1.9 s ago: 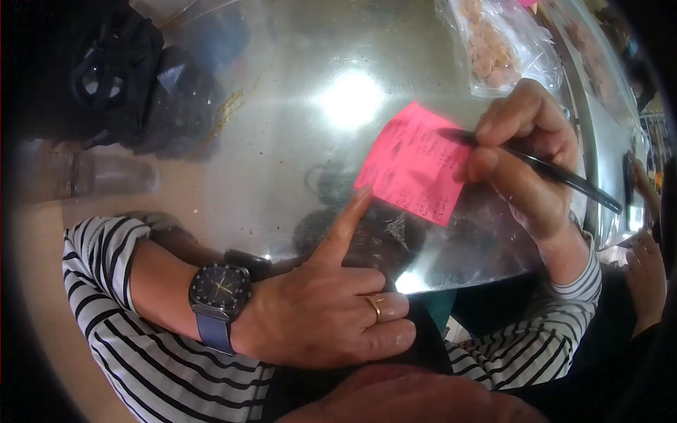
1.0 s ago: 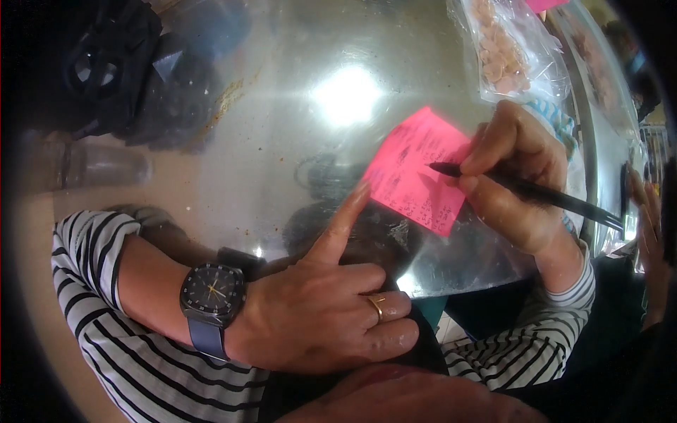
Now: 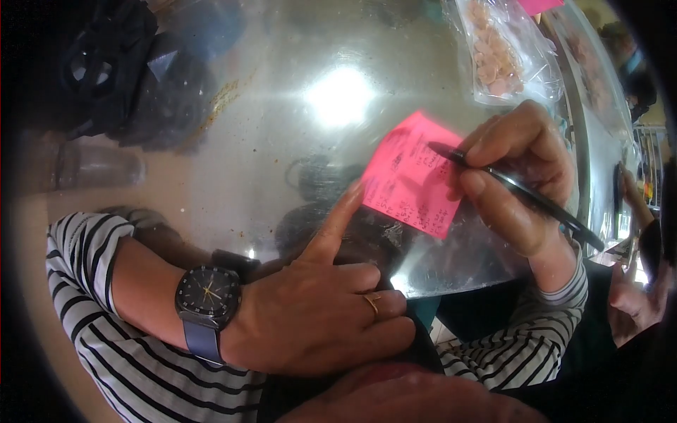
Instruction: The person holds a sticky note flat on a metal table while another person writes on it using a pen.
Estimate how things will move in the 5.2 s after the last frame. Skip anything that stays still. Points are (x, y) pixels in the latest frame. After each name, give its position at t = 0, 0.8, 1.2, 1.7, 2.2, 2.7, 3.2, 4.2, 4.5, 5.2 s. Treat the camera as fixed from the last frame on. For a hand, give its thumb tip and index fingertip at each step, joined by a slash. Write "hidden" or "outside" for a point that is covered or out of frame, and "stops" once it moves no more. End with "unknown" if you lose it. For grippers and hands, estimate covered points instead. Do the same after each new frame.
pink sticky note: (413, 174) (416, 177) (423, 182) (422, 185) (421, 189) (421, 187) (421, 185) (421, 188) (418, 191) (413, 191)
black pen: (523, 190) (520, 199) (521, 204) (518, 217) (517, 203) (517, 203) (503, 203) (532, 210) (536, 203) (532, 194)
left hand: (379, 336)/(365, 333) (384, 341)/(366, 334) (390, 339)/(372, 338) (384, 342)/(367, 338) (378, 337)/(368, 337) (379, 333)/(366, 333) (379, 324)/(364, 327) (381, 344)/(364, 344) (381, 346)/(369, 348) (369, 334)/(365, 326)
right hand: (469, 185)/(485, 161) (460, 204)/(475, 189) (456, 212)/(476, 197) (455, 216)/(470, 208) (452, 214)/(470, 194) (451, 215)/(470, 202) (441, 205)/(463, 198) (461, 205)/(467, 186) (468, 216)/(469, 200) (475, 224)/(473, 205)

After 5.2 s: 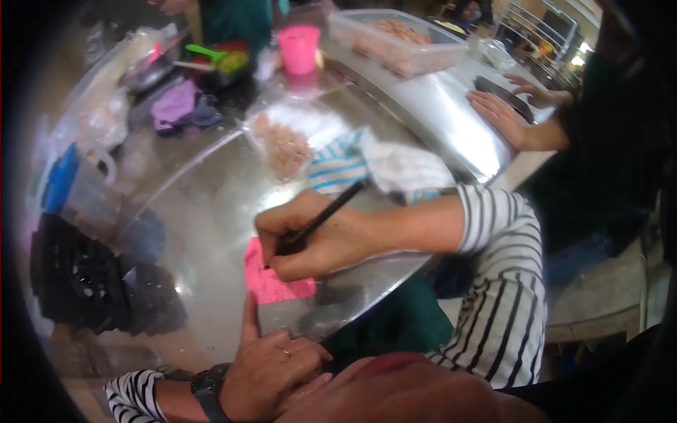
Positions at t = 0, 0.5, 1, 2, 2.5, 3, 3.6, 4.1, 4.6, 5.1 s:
pink sticky note: (277, 271) (283, 269) (272, 268) (277, 268) (259, 276) (257, 286) (256, 279) (256, 284) (256, 277) (254, 266)
black pen: (317, 222) (324, 214) (316, 212) (314, 216) (295, 228) (289, 247) (291, 241) (289, 245) (289, 234) (294, 221)
left hand: (313, 366)/(310, 363) (323, 361)/(319, 361) (326, 367)/(310, 368) (328, 370)/(317, 364) (312, 369)/(304, 371) (308, 366)/(302, 376) (307, 360)/(299, 370) (307, 364)/(298, 374) (306, 358)/(297, 368) (305, 353)/(294, 362)
right hand: (282, 271)/(278, 261) (285, 258)/(280, 251) (289, 255)/(283, 251) (282, 270)/(276, 260) (267, 265)/(262, 260) (283, 280)/(278, 275) (283, 272)/(280, 266) (280, 273)/(278, 268) (279, 265)/(280, 260) (279, 255)/(280, 249)

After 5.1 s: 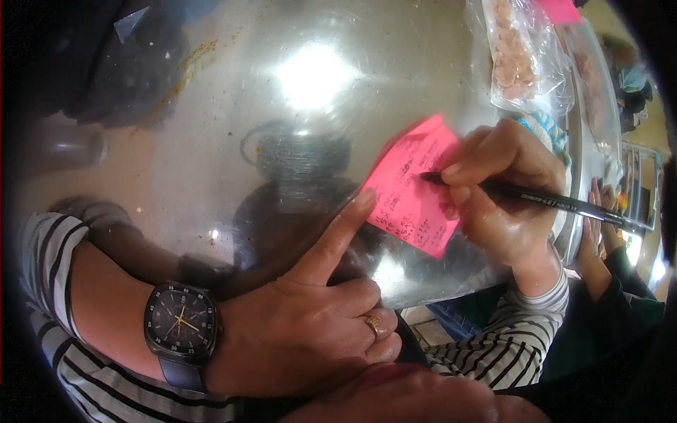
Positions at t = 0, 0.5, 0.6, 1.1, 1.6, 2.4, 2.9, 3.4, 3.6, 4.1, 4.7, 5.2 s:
pink sticky note: (419, 187) (428, 178) (405, 198) (407, 197) (409, 196) (378, 191) (372, 179) (366, 177) (365, 181) (365, 181) (365, 181) (377, 196)
black pen: (533, 197) (537, 190) (524, 201) (526, 201) (542, 161) (503, 245) (521, 244) (498, 296) (498, 296) (489, 324) (547, 233) (533, 212)
right hand: (451, 193)/(459, 187) (457, 186)/(467, 180) (441, 198)/(451, 192) (445, 200)/(451, 191) (510, 153)/(504, 136) (420, 240)/(451, 222) (438, 229)/(459, 218) (421, 247)/(423, 257) (420, 250)/(426, 252) (412, 286)/(433, 280) (524, 220)/(522, 185) (489, 196)/(499, 158)

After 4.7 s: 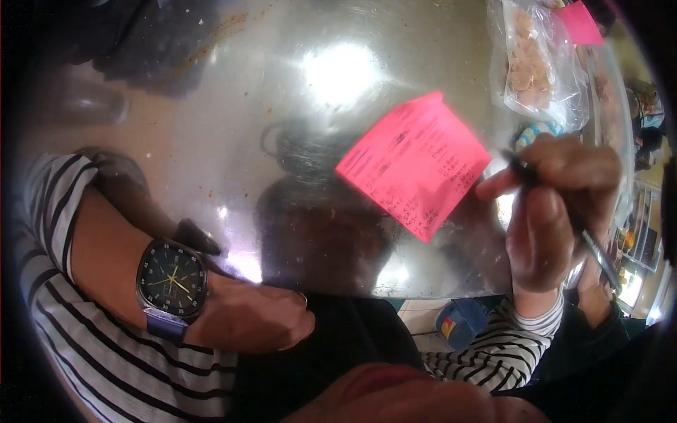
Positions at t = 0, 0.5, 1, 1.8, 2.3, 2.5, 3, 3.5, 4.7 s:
pink sticky note: (416, 166) (416, 166) (417, 165) (425, 168) (435, 170) (434, 170) (424, 169) (420, 168) (418, 169)
black pen: (567, 211) (554, 196) (541, 212) (532, 214) (536, 217) (534, 213) (533, 217) (529, 219) (530, 227)
left hand: (290, 323)/(282, 319) (294, 324)/(276, 321) (290, 321)/(278, 318) (307, 328)/(298, 318) (312, 327)/(299, 317) (313, 328)/(298, 319) (310, 333)/(292, 323) (305, 328)/(285, 321) (310, 334)/(296, 325)
right hand: (547, 200)/(547, 165) (517, 176)/(527, 144) (486, 189)/(504, 174) (475, 201)/(489, 180) (465, 203)/(476, 196) (467, 202)/(472, 193) (460, 203)/(477, 197) (462, 206)/(478, 202) (464, 213)/(492, 185)

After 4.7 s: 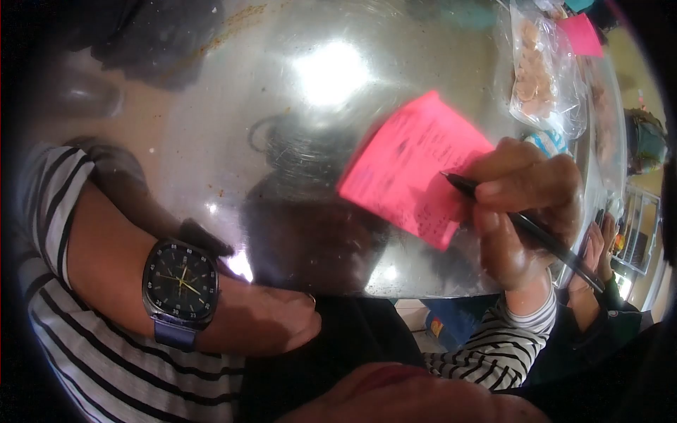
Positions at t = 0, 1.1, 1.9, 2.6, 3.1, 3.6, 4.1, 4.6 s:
pink sticky note: (420, 171) (412, 171) (410, 191) (410, 190) (416, 192) stops
black pen: (529, 227) (528, 223) (511, 240) (509, 244) (517, 246) (524, 239) (521, 240) (520, 242)
left hand: (305, 336)/(291, 327) (325, 322)/(307, 311) (313, 315)/(302, 302) (308, 315)/(303, 299) (318, 318)/(306, 306) (322, 312)/(314, 297) (318, 318)/(307, 308) (321, 313)/(310, 299)
right hand: (465, 214)/(492, 187) (458, 206)/(459, 196) (437, 232)/(452, 228) (435, 231)/(452, 232) (444, 236)/(461, 236) (451, 231)/(465, 231) stops

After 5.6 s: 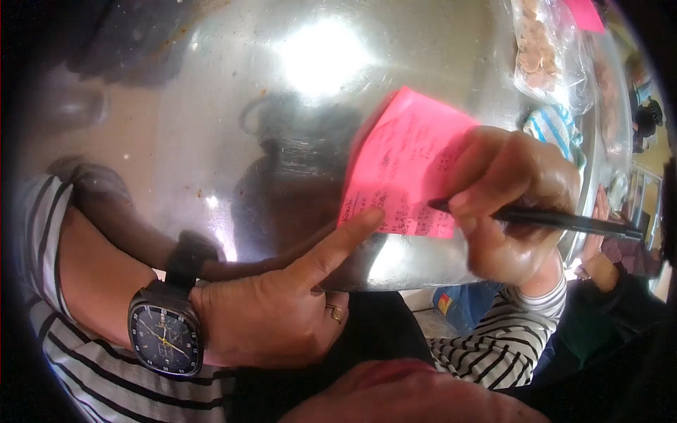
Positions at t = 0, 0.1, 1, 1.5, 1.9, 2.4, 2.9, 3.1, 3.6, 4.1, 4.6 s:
pink sticky note: (407, 165) (406, 165) (408, 166) (408, 166) (409, 165) (366, 161) (362, 151) (347, 153) (363, 131) (357, 125) (383, 132)
black pen: (540, 217) (538, 216) (531, 226) (536, 221) (533, 221) (547, 214) (537, 191) (532, 201) (523, 178) (547, 209) (495, 244)
left hand: (315, 304)/(302, 294) (314, 306)/(301, 295) (314, 303)/(300, 290) (312, 305)/(299, 295) (316, 306)/(301, 293) (320, 309)/(296, 309) (326, 300)/(309, 299) (313, 308)/(294, 307) (294, 296)/(272, 296) (298, 310)/(274, 310) (308, 303)/(285, 302)
right hand: (461, 204)/(470, 211) (462, 203)/(473, 208) (454, 207)/(467, 213) (455, 208)/(467, 207) (454, 206)/(466, 205) (447, 221)/(461, 212) (466, 229)/(468, 214) (449, 236)/(454, 214) (416, 156)/(423, 138) (481, 153)/(469, 119) (442, 171)/(459, 152)

